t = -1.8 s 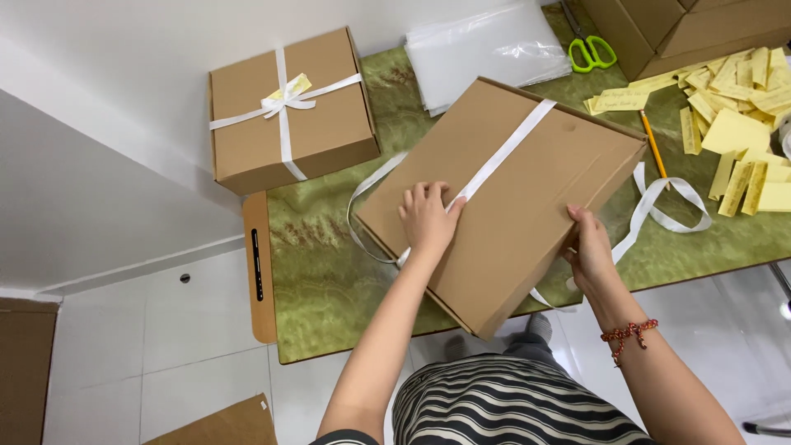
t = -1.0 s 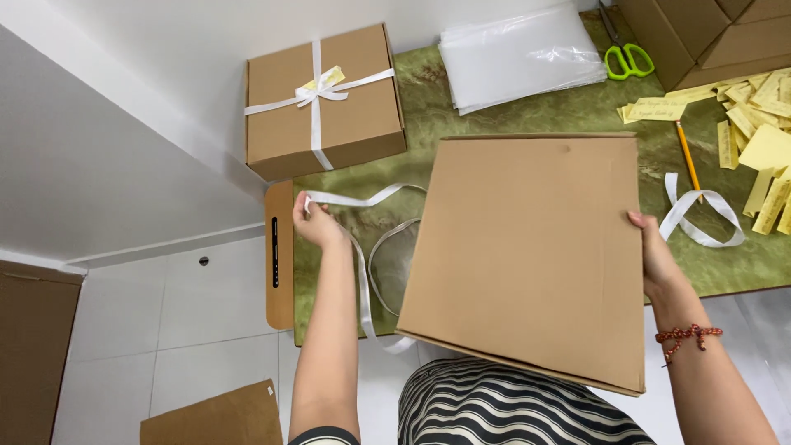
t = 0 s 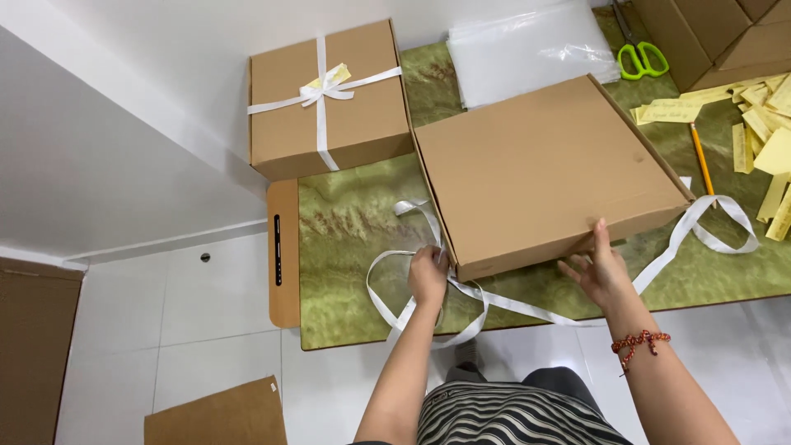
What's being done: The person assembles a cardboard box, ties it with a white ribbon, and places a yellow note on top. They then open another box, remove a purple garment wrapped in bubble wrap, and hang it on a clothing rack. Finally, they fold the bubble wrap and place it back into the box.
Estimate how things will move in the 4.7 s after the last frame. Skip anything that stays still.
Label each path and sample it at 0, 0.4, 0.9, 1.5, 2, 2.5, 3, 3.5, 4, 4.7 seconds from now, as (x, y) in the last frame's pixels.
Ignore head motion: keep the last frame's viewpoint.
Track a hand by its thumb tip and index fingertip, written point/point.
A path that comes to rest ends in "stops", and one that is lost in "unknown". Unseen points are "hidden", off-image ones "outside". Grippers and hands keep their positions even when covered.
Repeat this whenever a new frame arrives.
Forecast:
brown cardboard box: (546, 176) (541, 191) (544, 213) stops
white ribbon: (442, 284) (443, 307) (503, 354) (575, 414) outside outside outside outside outside (673, 440)
left hand: (445, 253)/(440, 256) (459, 317)/(450, 315) (525, 381)/(513, 372) (608, 425)/(602, 409) outside/(634, 423) outside outside/(598, 414) outside outside outside
right hand: (598, 215)/(594, 240) (574, 249)/(583, 269) (604, 331)/(602, 323) (608, 374)/(599, 357) (650, 402)/(595, 388) outside outside (609, 436)/(609, 444) outside/(607, 433) (690, 409)/(695, 431)

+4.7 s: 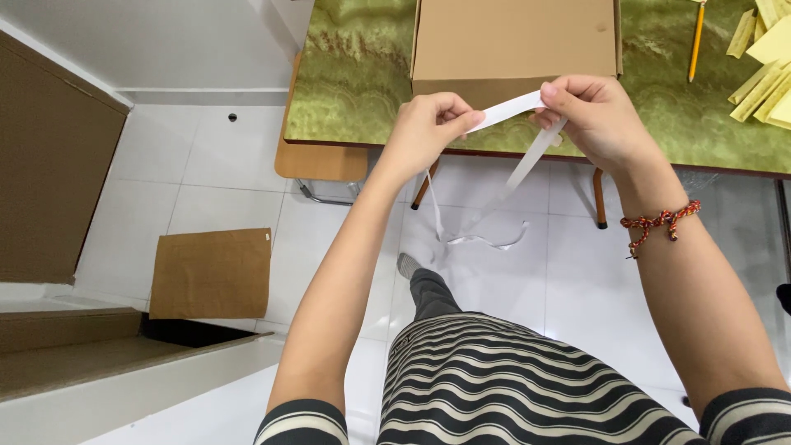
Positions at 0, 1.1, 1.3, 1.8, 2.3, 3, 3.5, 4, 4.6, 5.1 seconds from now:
white ribbon: (519, 109) (516, 122) (521, 126) (499, 123) (482, 157) (494, 146) (516, 133) (470, 165) (447, 176) (509, 136)
left hand: (482, 116)/(473, 129) (500, 137)/(520, 78) (504, 129)/(518, 121) (466, 112)/(533, 121) (496, 87)/(530, 75) (419, 126)/(442, 123) (484, 147)/(537, 178) (485, 112)/(514, 106) (381, 109)/(404, 100) (465, 134)/(541, 156)
right hand: (540, 88)/(542, 115) (512, 118)/(489, 111) (515, 121)/(493, 121) (500, 80)/(476, 51) (503, 146)/(458, 183) (501, 168)/(481, 160) (525, 62)/(520, 20) (507, 164)/(448, 191) (487, 228)/(476, 235) (504, 100)/(484, 69)

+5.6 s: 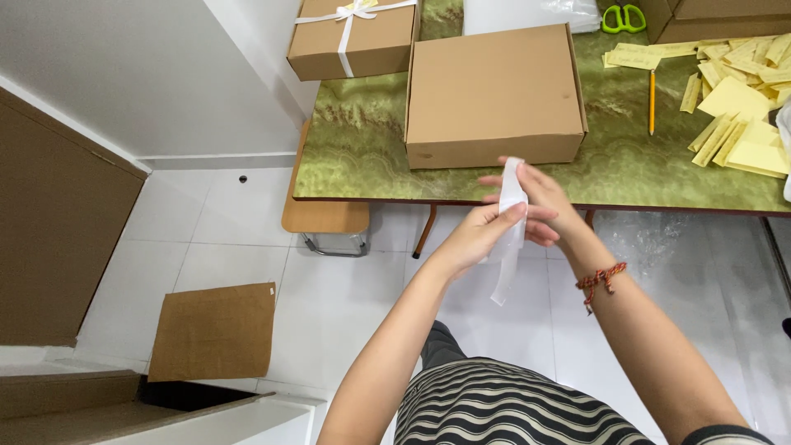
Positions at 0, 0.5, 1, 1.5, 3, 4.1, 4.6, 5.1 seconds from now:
brown cardboard box: (494, 96) (494, 96) (494, 96) (494, 96) (494, 96) (466, 118) (422, 143) (397, 143)
white ribbon: (510, 216) (524, 199) (690, 157) outside outside hidden hidden hidden
left hand: (536, 204)/(553, 210) (521, 141)/(540, 128) (717, 112)/(737, 112) outside (639, 119)/(639, 115) (417, 201)/(414, 208) (395, 202)/(401, 219) (377, 212)/(378, 219)
right hand: (519, 164)/(499, 158) (543, 219)/(504, 236) (642, 205)/(629, 213) outside (716, 128)/(712, 114) (543, 136)/(543, 126) (508, 142)/(506, 132) (479, 129)/(477, 125)

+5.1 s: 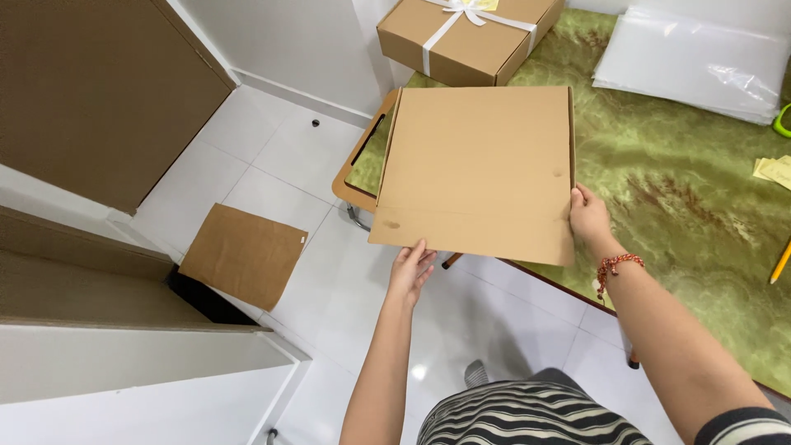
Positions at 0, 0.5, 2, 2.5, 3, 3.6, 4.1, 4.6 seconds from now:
brown cardboard box: (476, 173) (487, 155) (478, 135) (476, 122) stops
clear plastic zip bag: hidden (480, 171) (480, 171) (474, 163) (473, 169) (475, 153) (478, 141) (490, 154)
left hand: (425, 239)/(424, 243) (421, 130)/(419, 129) (443, 160)/(432, 142) (426, 180)/(422, 135) (411, 166)/(422, 135) (408, 131)/(404, 116) (404, 90)/(400, 96) (390, 96)/(385, 91)
right hand: (572, 189)/(572, 182) (560, 180)/(565, 166) (561, 51)/(562, 44) (524, 127)/(543, 81) (535, 172)/(524, 141) (552, 104)/(555, 84) (544, 105)/(542, 112) (572, 66)/(544, 77)

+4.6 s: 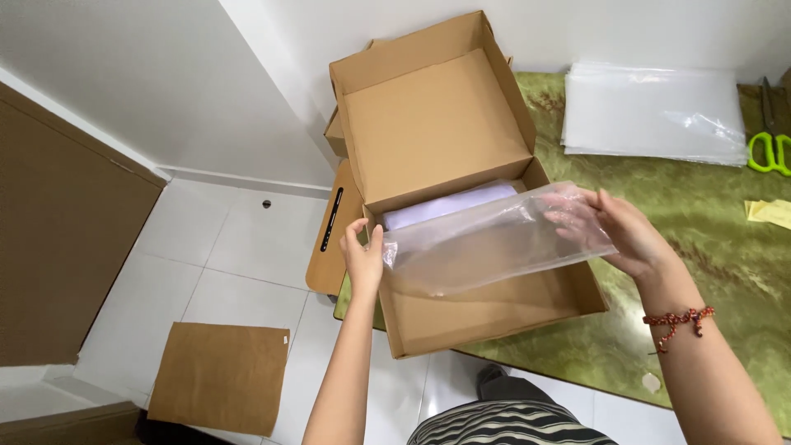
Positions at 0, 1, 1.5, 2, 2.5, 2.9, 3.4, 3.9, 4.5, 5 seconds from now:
clear plastic zip bag: (488, 241) (491, 316) (481, 319) (479, 323) (487, 322) (497, 329) (500, 331) (504, 339) (521, 335) (514, 316)
left hand: (378, 229)/(368, 220) (416, 377)/(415, 378) (413, 396)/(418, 414) (399, 401)/(399, 426) (411, 419)/(405, 438) (490, 440)/(482, 410) (477, 424)/(479, 421) (470, 396)/(460, 399) (490, 386)/(479, 383) (413, 315)/(416, 307)
right hand: (598, 193)/(558, 196) (506, 402)/(493, 400) (413, 409)/(413, 432) (468, 392)/(462, 403) (597, 369)/(588, 377) (622, 385)/(611, 394) (642, 396)/(625, 401) (531, 403)/(519, 374) (487, 327)/(497, 310) (457, 277)/(463, 265)

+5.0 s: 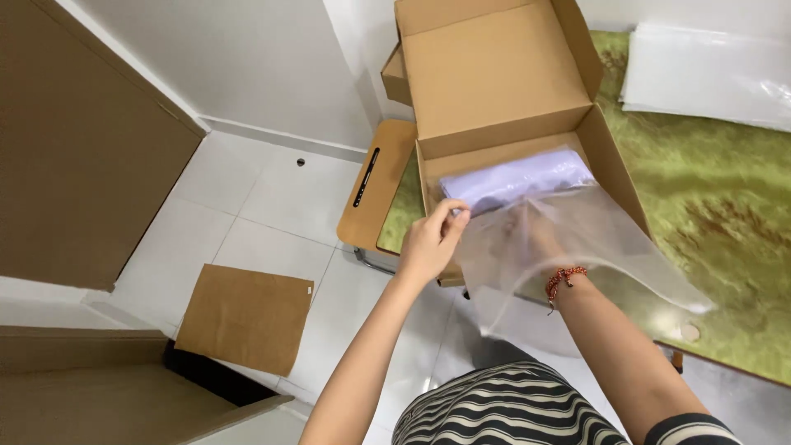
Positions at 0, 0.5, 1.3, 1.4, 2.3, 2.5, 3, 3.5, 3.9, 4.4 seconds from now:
clear plastic zip bag: (556, 241) (563, 249) (586, 223) (597, 224) (450, 190) (468, 183) (494, 185) (511, 210) (502, 226) (521, 245)
purple garment: (517, 180) (526, 171) (524, 149) (531, 147) (601, 193) (627, 193) (683, 208) (690, 240) (768, 265) outside
left hand: (466, 217)/(468, 211) (449, 222)/(441, 199) (433, 165)/(431, 174) (436, 166)/(432, 169) (312, 212)/(320, 210) (327, 211)/(332, 209) (349, 213)/(352, 213) (358, 237)/(360, 235) (381, 258)/(364, 256) (579, 289)/(588, 284)
right hand: (498, 210)/(503, 204) (497, 174)/(504, 188) (511, 168)/(510, 169) (520, 171)/(517, 170) (608, 201)/(597, 207) (640, 202)/(635, 206) (716, 214)/(731, 196) (723, 257)/(726, 256) (784, 294)/(784, 279) outside

